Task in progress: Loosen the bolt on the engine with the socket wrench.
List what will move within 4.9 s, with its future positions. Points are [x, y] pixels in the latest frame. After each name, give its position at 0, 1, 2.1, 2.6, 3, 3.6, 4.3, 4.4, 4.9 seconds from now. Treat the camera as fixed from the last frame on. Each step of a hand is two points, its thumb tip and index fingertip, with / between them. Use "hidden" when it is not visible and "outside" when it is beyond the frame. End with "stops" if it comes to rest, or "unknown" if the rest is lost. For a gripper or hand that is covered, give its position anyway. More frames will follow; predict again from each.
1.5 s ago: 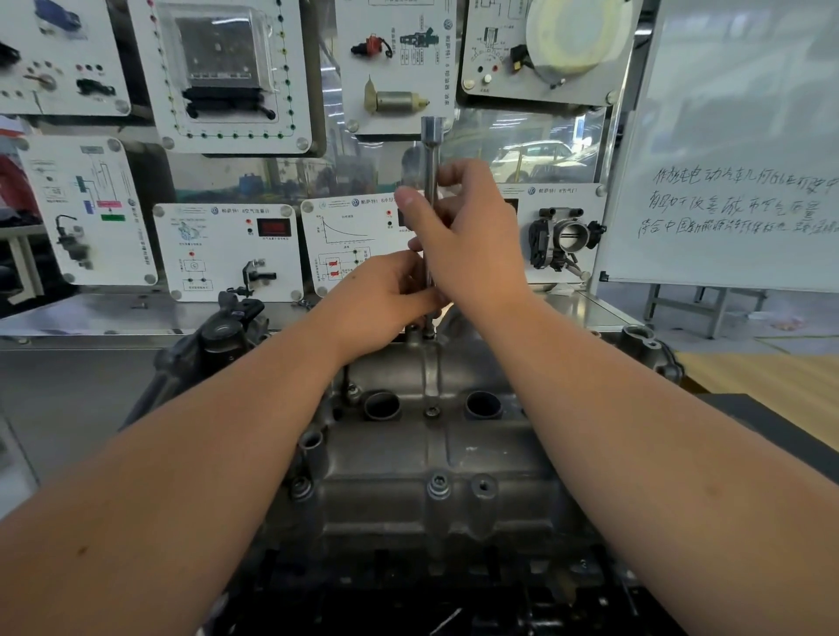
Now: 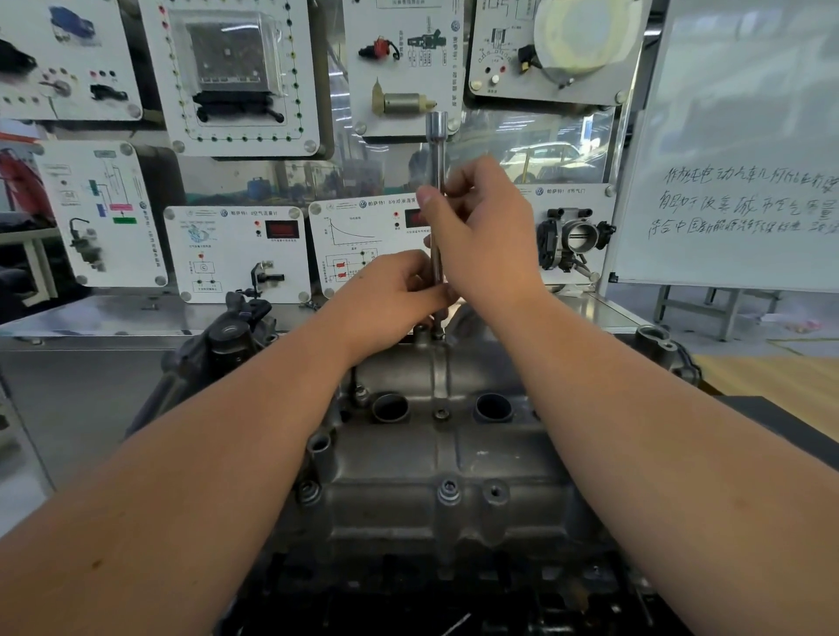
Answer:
right hand: [423, 187]/[443, 194] [431, 183]/[431, 203] [421, 179]/[430, 179] [419, 177]/[431, 180] [428, 173]/[423, 179] [415, 184]/[435, 189] [430, 176]/[424, 205] [432, 175]/[422, 196] [422, 175]/[424, 186]

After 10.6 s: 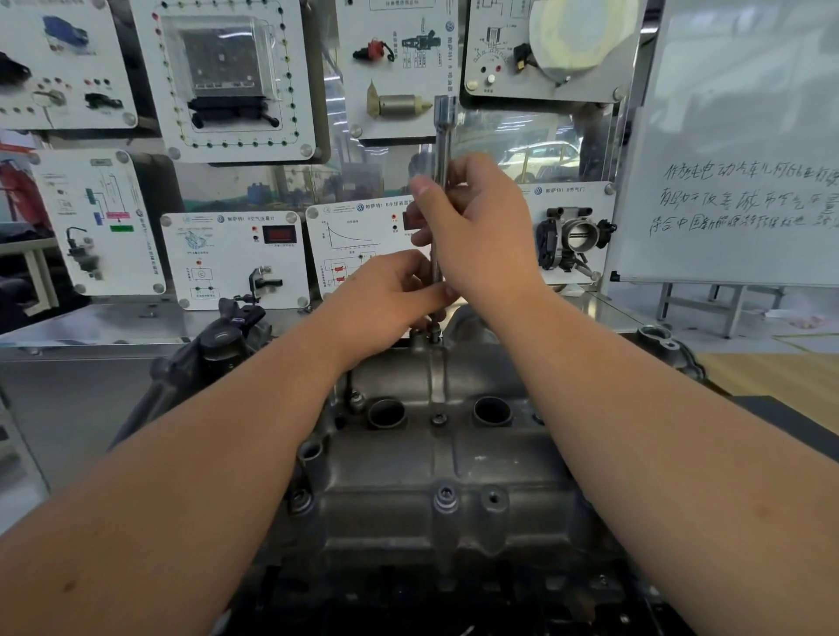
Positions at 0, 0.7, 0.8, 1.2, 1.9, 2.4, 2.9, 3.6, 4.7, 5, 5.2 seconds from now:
right hand: [418, 175]/[427, 186] [426, 170]/[423, 175] [416, 174]/[429, 176] [416, 169]/[427, 171] [428, 168]/[417, 195] [429, 167]/[415, 202] [431, 173]/[419, 191] [433, 166]/[426, 187] [423, 168]/[417, 195] [430, 174]/[421, 188] [418, 172]/[431, 169]

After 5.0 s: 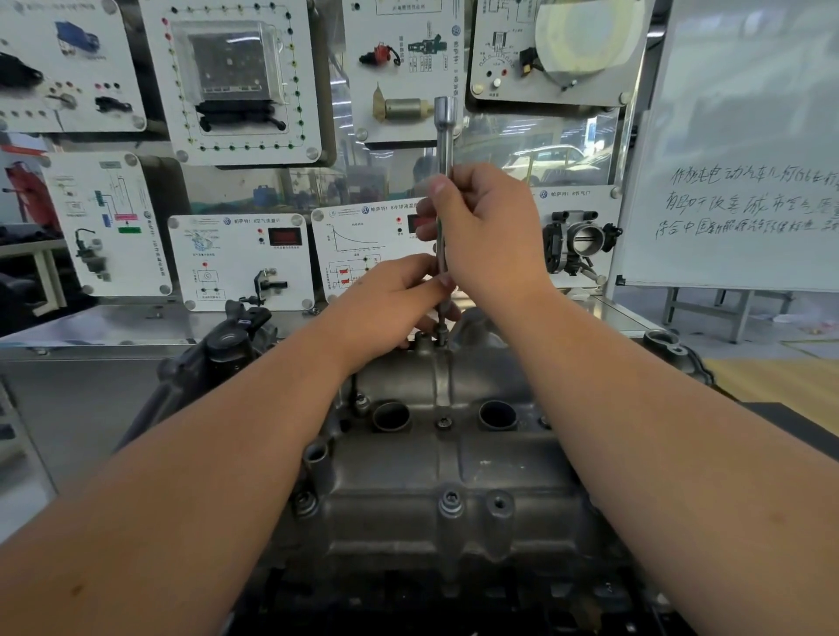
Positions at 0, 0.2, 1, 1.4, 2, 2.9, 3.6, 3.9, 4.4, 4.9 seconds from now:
right hand: [436, 178]/[427, 191] [425, 176]/[437, 173] [426, 171]/[434, 174] [435, 170]/[439, 164] [426, 179]/[431, 178] [430, 177]/[425, 191] [425, 176]/[436, 168] [439, 175]/[425, 186] [444, 179]/[434, 190] [431, 171]/[438, 158]

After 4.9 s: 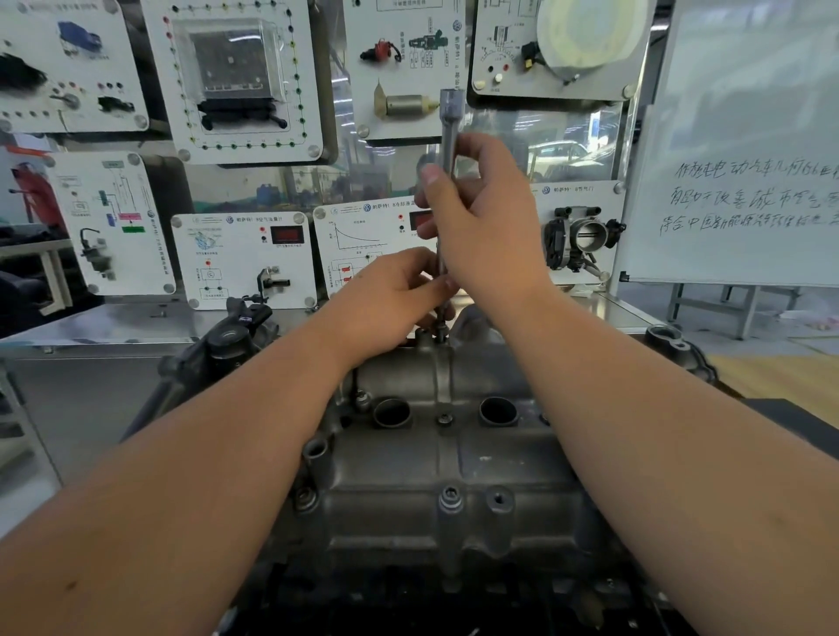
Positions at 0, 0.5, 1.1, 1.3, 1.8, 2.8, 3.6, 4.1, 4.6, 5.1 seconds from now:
right hand: [431, 167]/[437, 154] [414, 176]/[429, 160] [434, 172]/[429, 191] [433, 165]/[436, 144] [421, 161]/[441, 149] [436, 162]/[425, 151] [441, 169]/[431, 186] [434, 167]/[442, 138] [429, 170]/[440, 142] [420, 172]/[435, 159]

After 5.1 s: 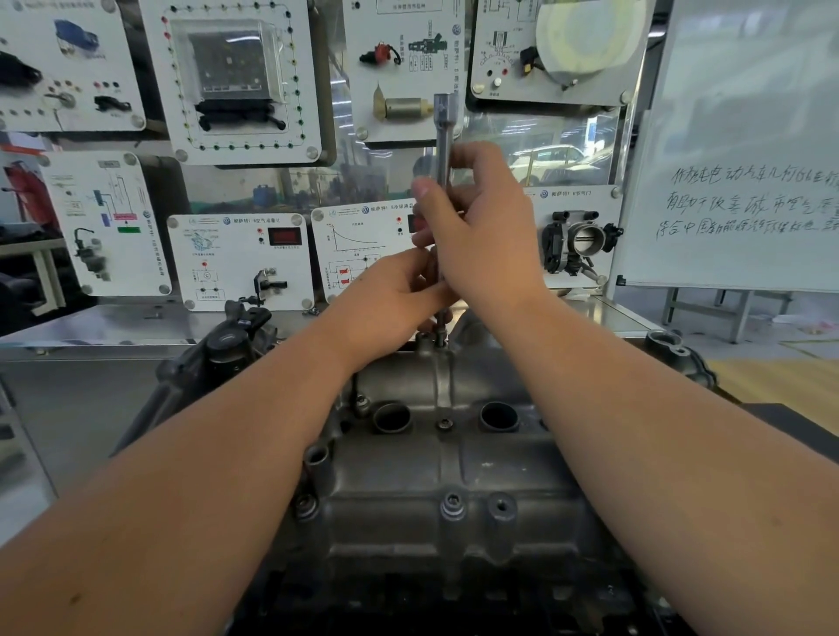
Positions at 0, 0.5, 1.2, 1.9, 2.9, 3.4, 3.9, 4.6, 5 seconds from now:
right hand: [422, 176]/[437, 163] [422, 177]/[429, 183] [433, 170]/[430, 176] [442, 169]/[438, 191] [441, 169]/[443, 172] [439, 176]/[429, 192] [442, 173]/[431, 187] [417, 177]/[429, 173] [436, 172]/[433, 157]

